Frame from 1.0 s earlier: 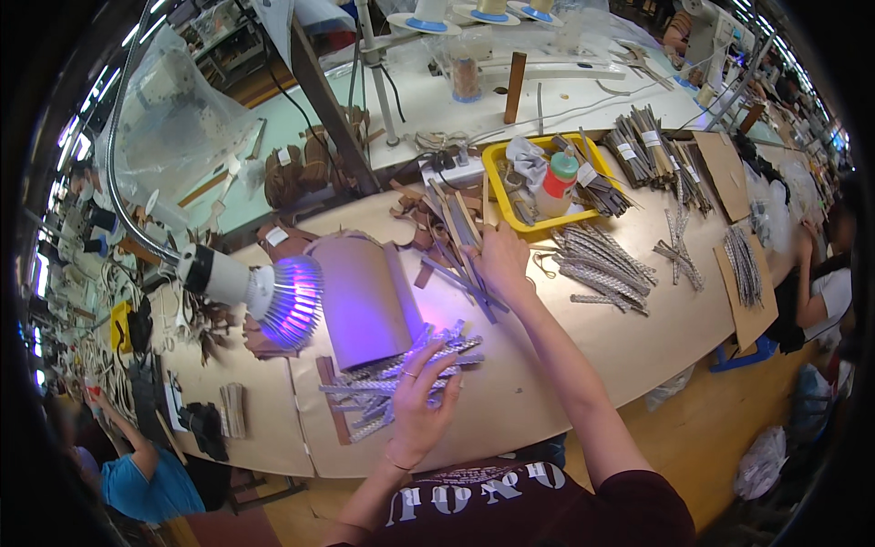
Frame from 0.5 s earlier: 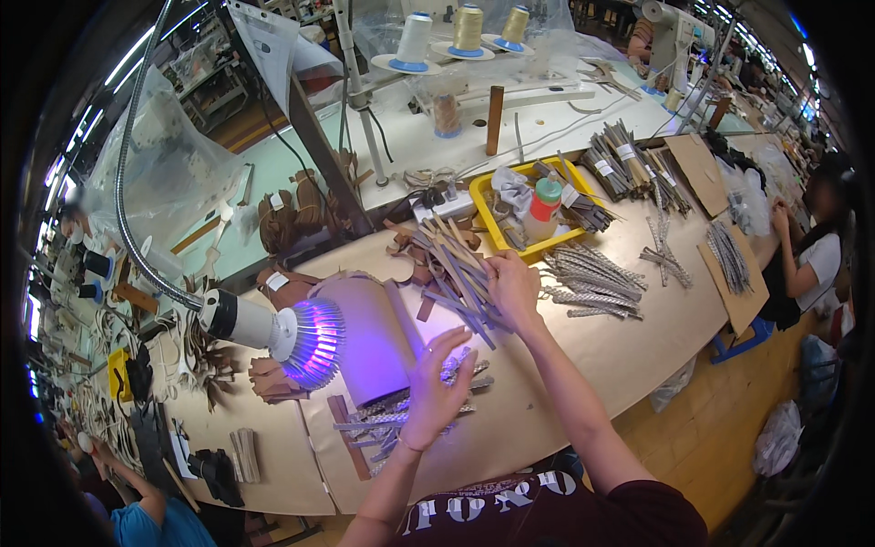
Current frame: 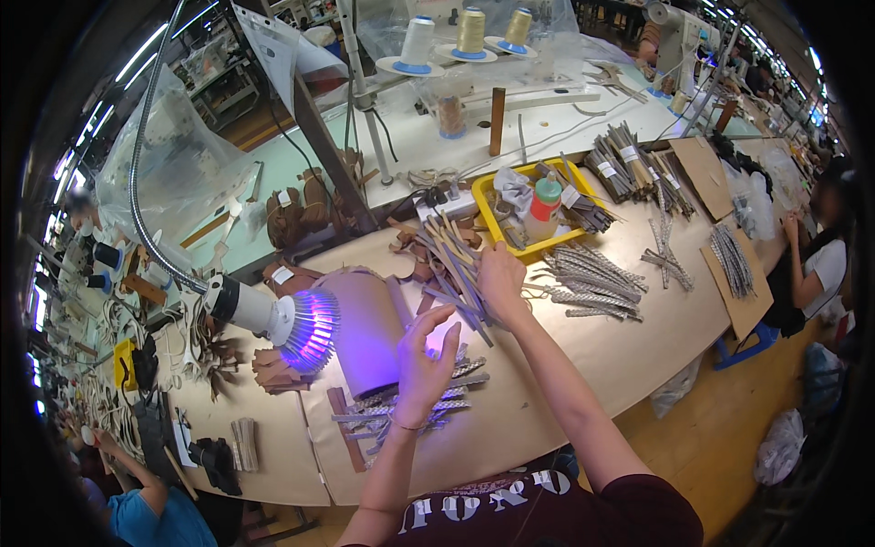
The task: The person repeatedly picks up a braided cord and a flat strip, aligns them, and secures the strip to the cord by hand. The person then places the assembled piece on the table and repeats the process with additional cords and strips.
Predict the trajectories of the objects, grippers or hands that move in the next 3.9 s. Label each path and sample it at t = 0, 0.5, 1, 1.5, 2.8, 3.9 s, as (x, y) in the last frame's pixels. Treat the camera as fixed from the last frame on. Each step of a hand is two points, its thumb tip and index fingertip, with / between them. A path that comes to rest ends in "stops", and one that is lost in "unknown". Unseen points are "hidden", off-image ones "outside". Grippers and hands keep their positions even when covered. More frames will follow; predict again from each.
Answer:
flat grey strip: (472, 253) (487, 251) (541, 347) (537, 354) (539, 360) hidden
left hand: (455, 325)/(450, 308) (453, 316)/(435, 291) (515, 343)/(510, 324) (526, 372)/(536, 351) (522, 362)/(531, 353) (547, 363)/(546, 356)
right hand: (481, 264)/(486, 264) (497, 273)/(503, 271) (543, 361)/(552, 350) (543, 376)/(542, 367) (547, 375)/(545, 368) (697, 372)/(710, 337)

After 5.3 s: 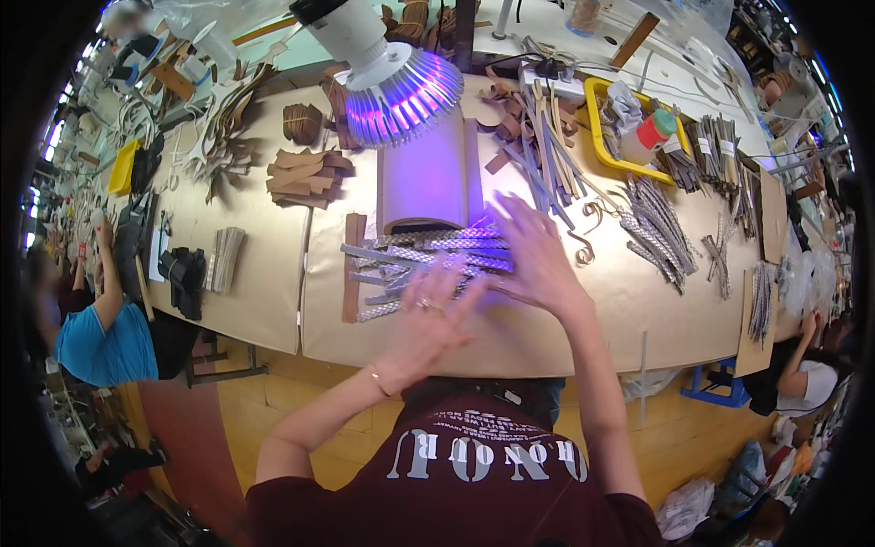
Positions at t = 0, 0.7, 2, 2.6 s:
bunch of silver braided cords: (431, 263) (464, 266) (466, 286) (475, 269)
single silver braided cord: hidden hidden (515, 333) (557, 313)
left hand: (482, 342)/(494, 290) (440, 318)/(460, 233) (444, 316)/(468, 253) (452, 290)/(471, 242)
right hand: (493, 279)/(511, 211) (510, 253)/(520, 230) (542, 351)/(546, 328) (560, 319)/(564, 306)

